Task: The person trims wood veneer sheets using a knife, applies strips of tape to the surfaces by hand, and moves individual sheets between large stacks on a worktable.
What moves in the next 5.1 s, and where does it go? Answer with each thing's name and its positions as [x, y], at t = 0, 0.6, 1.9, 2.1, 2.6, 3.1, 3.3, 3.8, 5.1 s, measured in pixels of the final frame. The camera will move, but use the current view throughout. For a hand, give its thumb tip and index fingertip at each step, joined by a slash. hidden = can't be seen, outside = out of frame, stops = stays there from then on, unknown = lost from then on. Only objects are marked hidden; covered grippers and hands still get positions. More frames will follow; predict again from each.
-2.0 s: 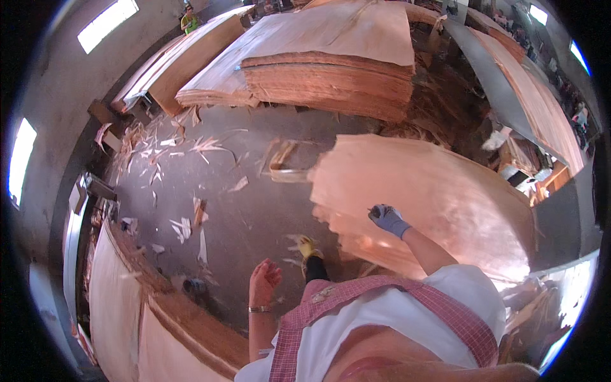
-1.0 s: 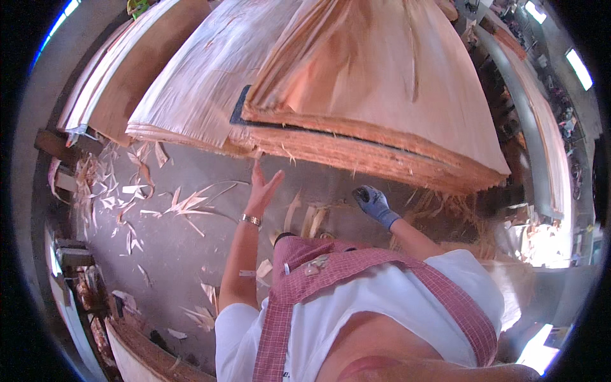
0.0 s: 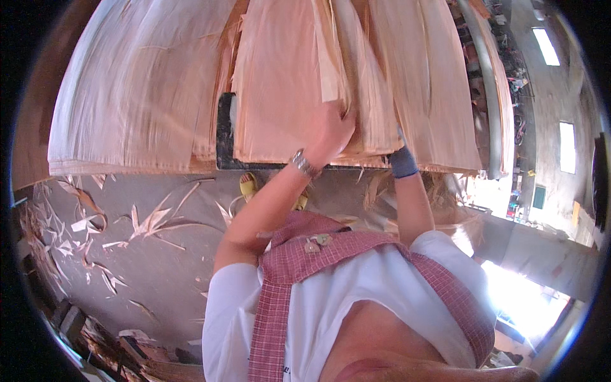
small dark utility knife: [389, 151] [410, 138] [348, 197] [344, 198] [342, 199] [343, 202] [341, 202] stops
bundle of large veneer sheets: [344, 81] [351, 91] [355, 102] [354, 102] [352, 104] [356, 107] [358, 101] [361, 97] [381, 81]
left hand: [353, 109]/[342, 115] [309, 145]/[309, 133] [291, 155]/[282, 142] [288, 155]/[283, 141] [284, 156]/[278, 144] [293, 151]/[287, 137] [299, 143]/[289, 127] [305, 141]/[293, 124] [305, 140]/[292, 126]
right hand: [385, 111]/[371, 106] [400, 101]/[389, 96] [345, 205]/[344, 192] [343, 206]/[341, 194] [341, 208]/[339, 194] [341, 209]/[343, 200] [339, 212]/[338, 199] [338, 210]/[339, 199] [335, 207]/[334, 200]

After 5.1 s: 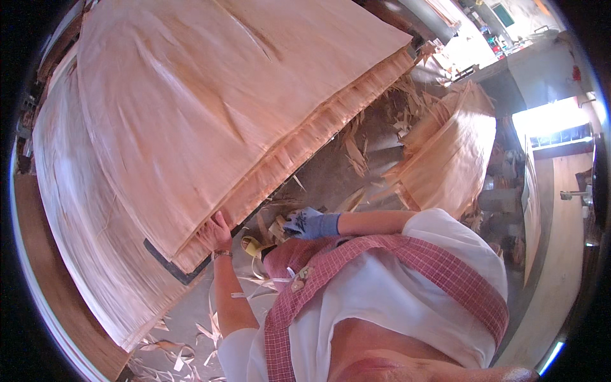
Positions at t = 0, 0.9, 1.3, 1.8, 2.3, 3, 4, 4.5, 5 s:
small dark utility knife: [289, 229] [301, 226] [353, 261] [405, 291] hidden hidden [528, 218] [527, 208] [529, 214]
bundle of large veneer sheets: [220, 100] [190, 79] [216, 53] [216, 53] hidden hidden hidden hidden hidden
left hand: [218, 212]/[203, 210] [217, 212]/[203, 211] [220, 233]/[191, 228] [355, 211]/[338, 204] [507, 176]/[505, 180] [519, 190]/[517, 194] [522, 177]/[518, 178] [521, 175]/[520, 178] [524, 173]/[523, 173]
right hand: [290, 237]/[288, 229] [304, 233]/[306, 226] [354, 267]/[354, 263] [405, 291]/[402, 293] [435, 297]/[431, 298] [491, 246]/[489, 247] [528, 218]/[529, 218] [526, 209]/[527, 207] [529, 215]/[530, 213]

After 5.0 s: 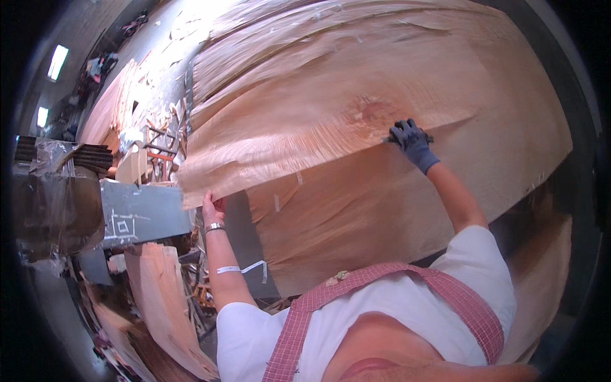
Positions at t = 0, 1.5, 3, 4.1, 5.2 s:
small dark utility knife: [395, 139] [347, 65] [368, 95] [366, 84] [370, 80]
veneer sheet with reddish knot: [344, 119] [330, 79] [337, 121] [328, 118] [338, 113]
left hand: [208, 190]/[212, 189] [248, 140]/[257, 149] [267, 188]/[272, 194] [273, 185]/[280, 191] [249, 131]/[252, 135]
right hand: [397, 140]/[394, 132] [348, 68]/[345, 58] [370, 95]/[370, 82] [366, 82]/[363, 71] [367, 79]/[369, 68]

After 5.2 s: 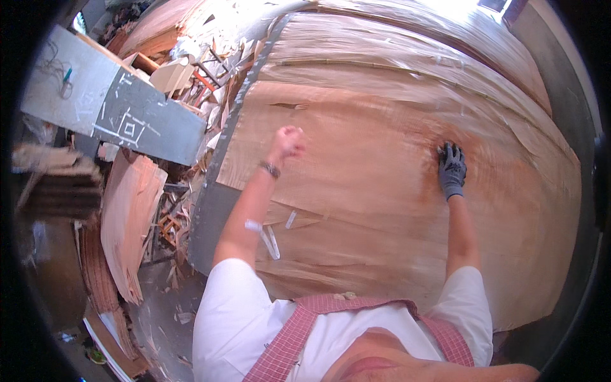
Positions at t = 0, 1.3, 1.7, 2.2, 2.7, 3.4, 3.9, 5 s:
small dark utility knife: [441, 153] [436, 152] [436, 153] [419, 127] [303, 188] [322, 103] [311, 85] [294, 112]
long white tape strip: [264, 235] [264, 235] [264, 235] [264, 235] [276, 201] [324, 150] [330, 134] [296, 113]
left hand: [297, 129]/[296, 133] [273, 102]/[268, 106] [314, 124]/[301, 102] [301, 64]/[296, 69] [310, 93]/[298, 75] [305, 123]/[295, 102] [301, 121]/[288, 104] [307, 135]/[304, 115]
right hand: [439, 151]/[447, 141] [438, 153]/[445, 143] [438, 154]/[445, 144] [410, 134]/[408, 129] [308, 204]/[308, 201] [311, 112]/[314, 118] [308, 97]/[306, 95] [304, 121]/[305, 116]

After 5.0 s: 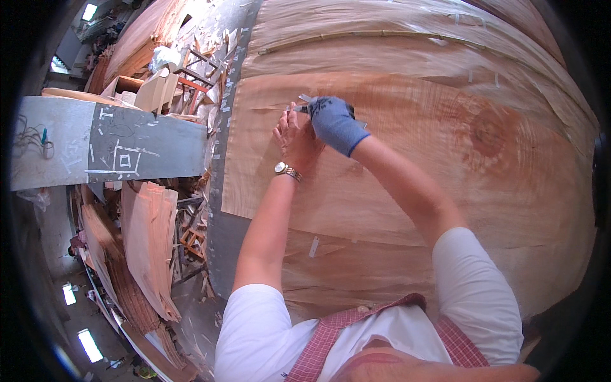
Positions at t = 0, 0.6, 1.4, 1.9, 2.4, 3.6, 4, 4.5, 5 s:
small dark utility knife: [302, 109] [446, 280] [344, 306] [232, 290] [428, 197] [247, 80] [243, 82] [292, 78] [357, 95]
long white tape strip: [305, 99] [403, 212] [377, 240] [285, 259] [274, 211] stops
left hand: [323, 134]/[314, 110] [320, 145]/[303, 119] [271, 191]/[249, 176] [272, 190]/[256, 172] [270, 183]/[252, 164] [265, 97]/[248, 89] [270, 100]/[245, 83] [284, 91]/[263, 79] [330, 98]/[308, 76]
right hand: [316, 119]/[316, 111] [426, 293]/[423, 281] [326, 297]/[330, 293] [226, 298]/[239, 288] [417, 201]/[425, 194] [259, 84]/[257, 79] [250, 85]/[250, 82] [306, 83]/[307, 79] [368, 109]/[364, 100]

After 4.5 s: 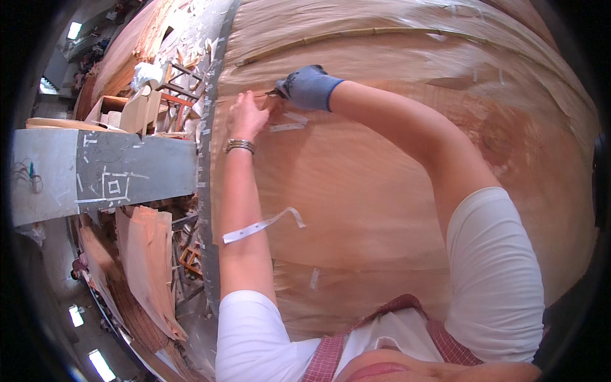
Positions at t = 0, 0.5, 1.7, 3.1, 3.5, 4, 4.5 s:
small dark utility knife: [276, 92] [350, 106] [307, 195] [344, 254] [315, 230] [442, 209] [543, 129]
veneer sheet with reddish knot: [411, 177] [411, 177] [411, 177] [411, 177] [411, 177] [475, 160] [535, 156]
left hand: [268, 105]/[245, 93] [320, 111]/[294, 87] [310, 227]/[277, 189] [275, 222]/[274, 206] [270, 236]/[268, 220] [275, 228]/[271, 212] [278, 225]/[268, 200]
right hand: [292, 96]/[293, 90] [364, 121]/[359, 110] [322, 194]/[323, 187] [352, 260]/[349, 253] [328, 236]/[324, 227] [441, 212]/[446, 196] [541, 130]/[545, 122]

